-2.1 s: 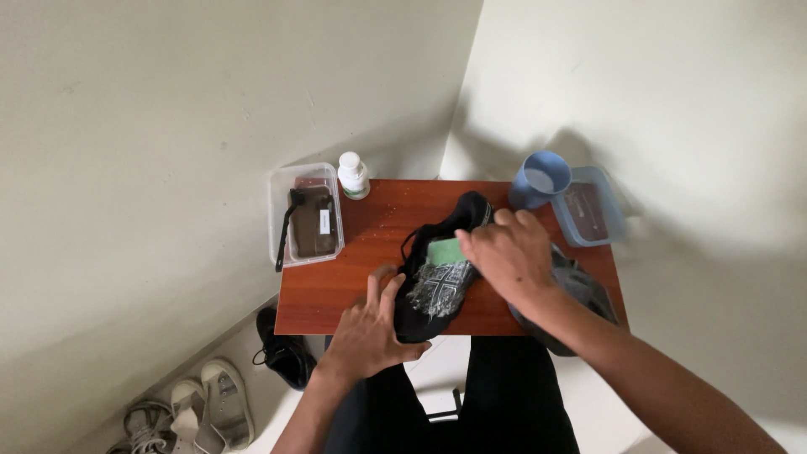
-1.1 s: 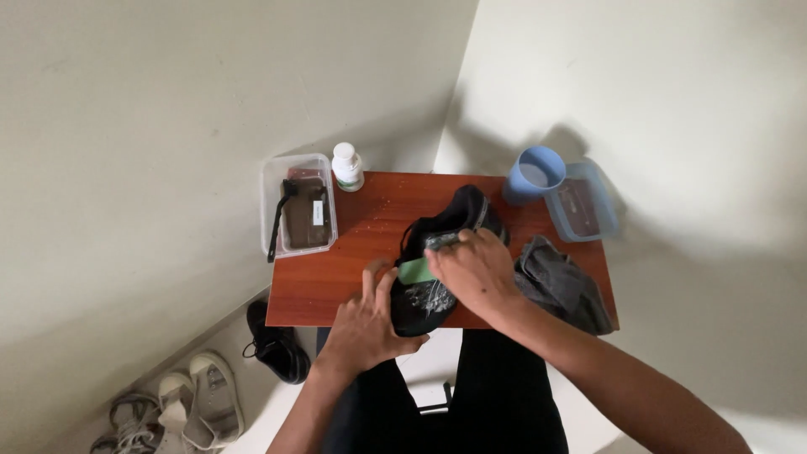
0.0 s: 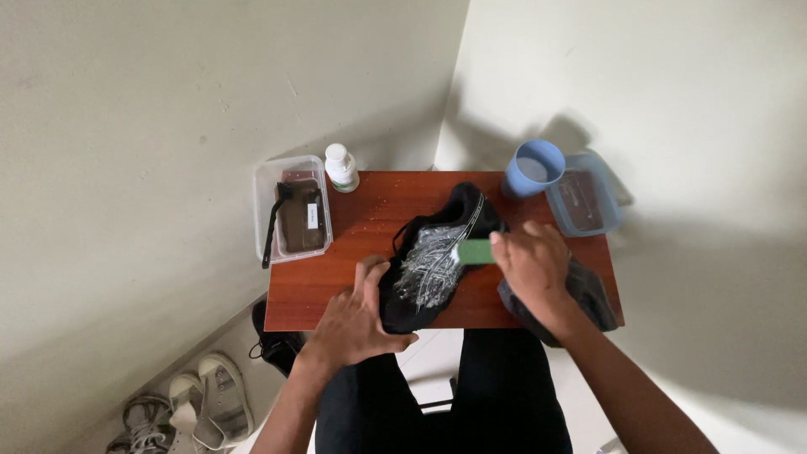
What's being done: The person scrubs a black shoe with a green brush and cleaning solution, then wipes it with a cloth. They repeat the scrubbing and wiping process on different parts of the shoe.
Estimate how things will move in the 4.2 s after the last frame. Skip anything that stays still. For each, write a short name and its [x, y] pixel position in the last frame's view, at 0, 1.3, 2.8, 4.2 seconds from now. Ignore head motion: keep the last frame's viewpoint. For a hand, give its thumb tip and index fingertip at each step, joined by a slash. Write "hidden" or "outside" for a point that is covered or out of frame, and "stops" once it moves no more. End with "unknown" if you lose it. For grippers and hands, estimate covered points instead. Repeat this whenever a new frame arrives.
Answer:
black shoe with soapy side: [434, 261] [423, 251] [411, 256] [426, 244]
green scrub brush: [477, 252] [446, 269] [552, 166] [488, 235]
left hand: [412, 346]/[389, 270] [414, 324]/[390, 284] [537, 212]/[536, 179] [421, 285]/[378, 244]
right hand: [497, 234]/[514, 259] [460, 257]/[488, 284] [590, 171]/[588, 175] [499, 243]/[512, 251]

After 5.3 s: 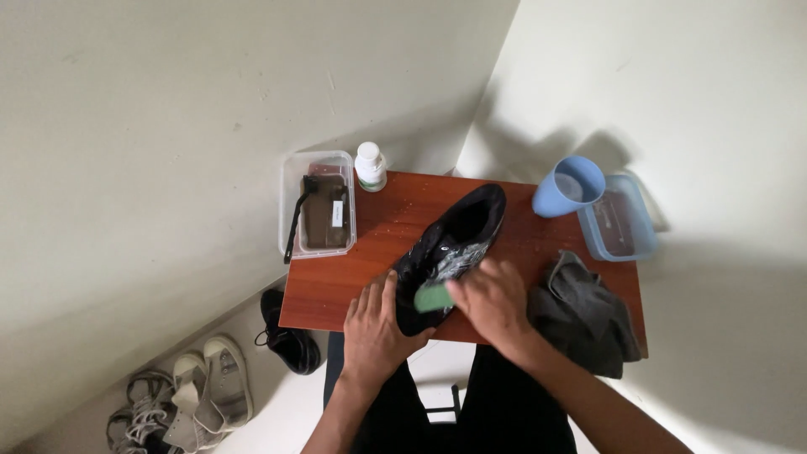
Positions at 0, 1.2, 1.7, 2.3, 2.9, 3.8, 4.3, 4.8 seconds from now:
green scrub brush: [435, 296] [456, 291] [446, 300] [481, 273] [505, 252] [476, 245] [454, 265] [476, 276]
left hand: [431, 332]/[391, 271] [423, 357]/[392, 257] [429, 352]/[400, 259] [427, 346]/[403, 263] [428, 351]/[404, 265] [433, 349]/[403, 276] [436, 349]/[403, 283] [435, 347]/[399, 282]
right hand: [446, 280]/[469, 293] [473, 274]/[494, 297] [465, 289]/[489, 310] [496, 256]/[517, 275] [523, 238]/[541, 260] [492, 239]/[515, 266] [476, 240]/[504, 278] [495, 254]/[528, 285]

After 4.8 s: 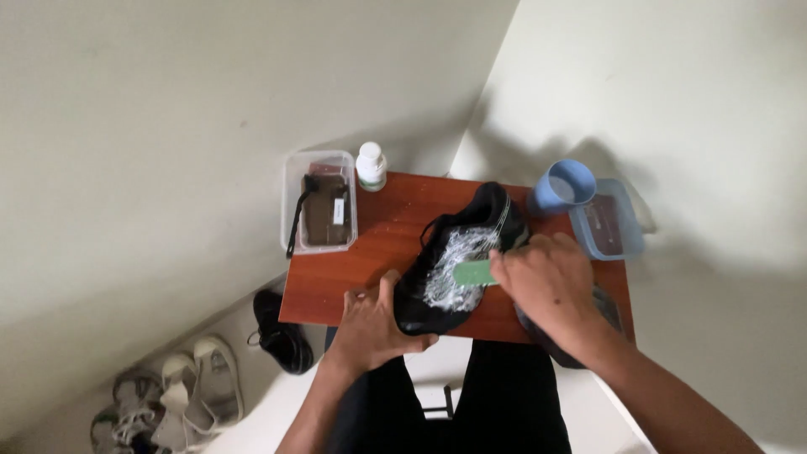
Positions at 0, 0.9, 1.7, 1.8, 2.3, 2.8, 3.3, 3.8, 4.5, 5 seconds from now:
green scrub brush: [474, 272] [488, 228] [495, 249] [454, 295] [443, 279] [450, 263] [497, 248] [486, 251] [474, 260] [491, 242]
left hand: [434, 341]/[398, 278] [432, 340]/[397, 281] [433, 340]/[395, 279] [434, 342]/[397, 282] [439, 345]/[400, 287] [444, 344]/[402, 286] [442, 337]/[409, 271] [443, 337]/[414, 261] [439, 328]/[408, 254] [450, 327]/[431, 265]
right hand: [493, 250]/[523, 281] [512, 209]/[537, 243] [519, 235]/[529, 266] [474, 272]/[496, 302] [459, 256]/[483, 279] [467, 240]/[491, 265] [521, 237]/[533, 265] [510, 238]/[524, 268] [499, 243]/[507, 277] [514, 230]/[528, 262]

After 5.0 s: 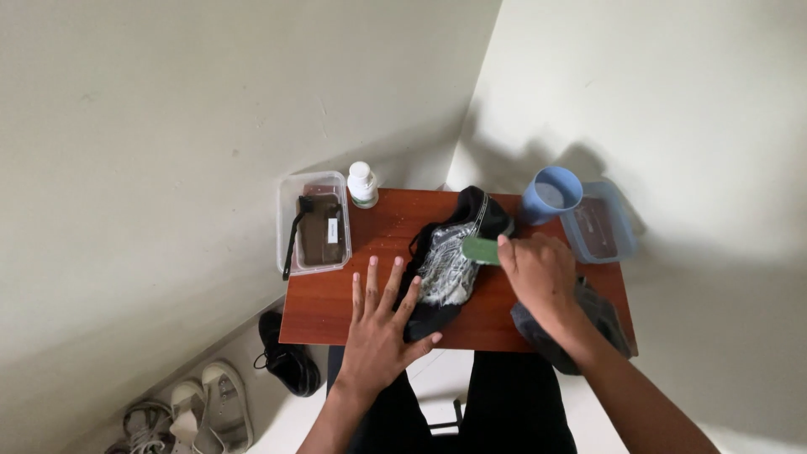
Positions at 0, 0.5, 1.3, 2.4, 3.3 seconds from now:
green scrub brush: [482, 250] [477, 253] [450, 310] [458, 286] [550, 254]
left hand: [444, 336]/[421, 276] [445, 341]/[427, 283] [438, 333]/[426, 281] [448, 341]/[438, 286] [442, 337]/[425, 290]
right hand: [503, 236]/[519, 268] [501, 234]/[513, 266] [461, 281]/[483, 295] [473, 265]/[497, 284] [576, 265]/[567, 283]

